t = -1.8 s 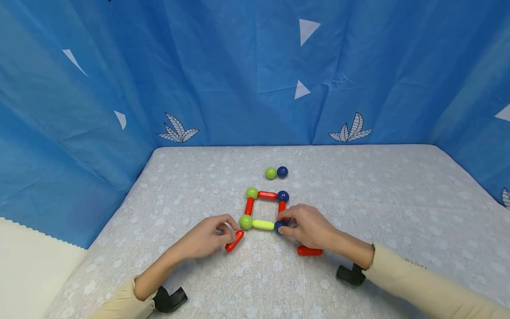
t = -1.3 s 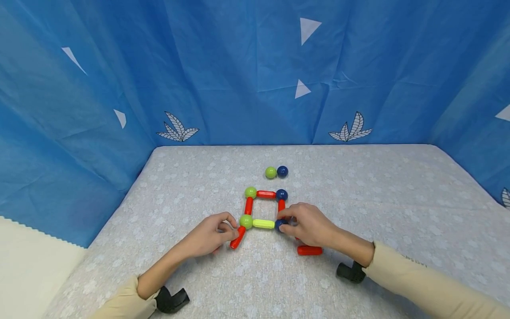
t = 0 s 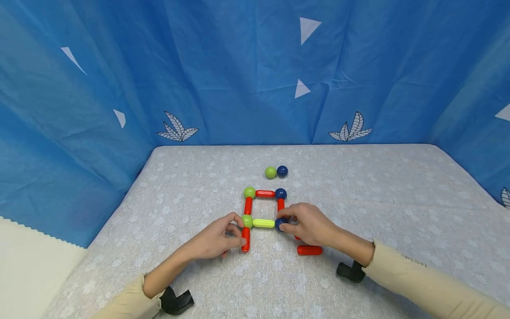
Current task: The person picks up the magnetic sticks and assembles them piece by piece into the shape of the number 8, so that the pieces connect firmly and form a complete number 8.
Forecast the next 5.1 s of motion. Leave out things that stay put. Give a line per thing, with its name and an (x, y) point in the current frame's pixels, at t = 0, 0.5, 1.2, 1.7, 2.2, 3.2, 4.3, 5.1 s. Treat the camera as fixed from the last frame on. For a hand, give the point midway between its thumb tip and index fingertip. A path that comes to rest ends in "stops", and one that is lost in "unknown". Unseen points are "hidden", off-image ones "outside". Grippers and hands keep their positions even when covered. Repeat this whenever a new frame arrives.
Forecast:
green magnetic ball: (270, 173) (270, 173) (270, 173) (271, 173) (269, 174) (241, 208) (241, 261) (240, 260)
left hand: (244, 238) (250, 195) (270, 171) (270, 173) (269, 172) (238, 210) (242, 262) (242, 262)

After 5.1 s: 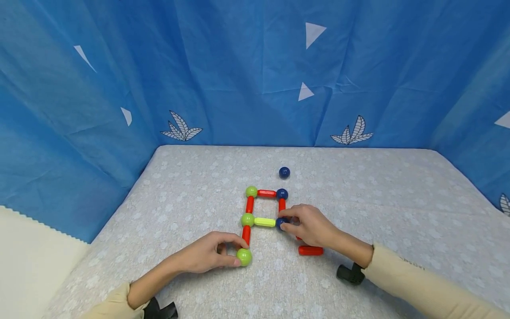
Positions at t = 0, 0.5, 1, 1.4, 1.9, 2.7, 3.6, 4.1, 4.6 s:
red magnetic stick: (311, 251) (311, 251) (311, 251) (311, 250) (311, 251) (268, 260) (264, 260) stops
right hand: (279, 225) (284, 226) (303, 245) (310, 254) (311, 257) (268, 266) (265, 265) (264, 264) (279, 209)

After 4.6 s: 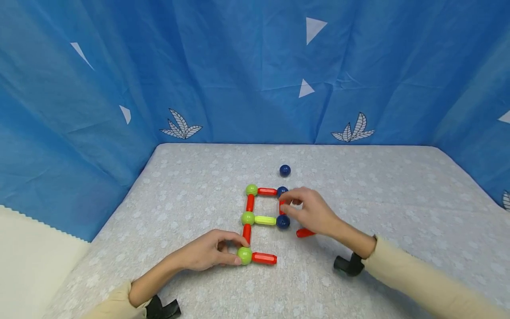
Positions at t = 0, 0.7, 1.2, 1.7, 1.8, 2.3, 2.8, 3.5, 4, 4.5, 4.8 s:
dark blue magnetic ball: (285, 170) (285, 170) (284, 171) (284, 170) (284, 170) (283, 173) (285, 198) (291, 247) (289, 259) (285, 262) (285, 262)
right hand: (279, 207) (285, 167) (284, 169) (284, 168) (284, 169) (283, 171) (287, 201) (291, 251) (289, 263) (285, 265) (284, 265)

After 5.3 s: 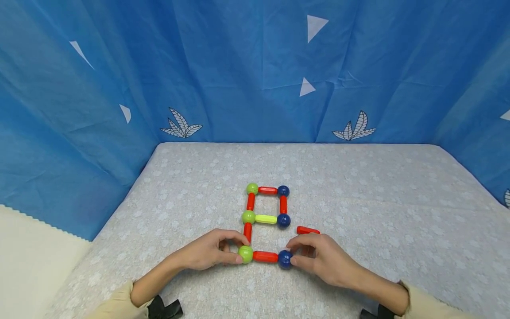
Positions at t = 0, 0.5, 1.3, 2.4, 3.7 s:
red magnetic stick: (308, 231) (307, 232) (307, 241) (295, 239) hidden
right hand: (288, 257) (308, 231) (300, 240) (291, 240) unknown

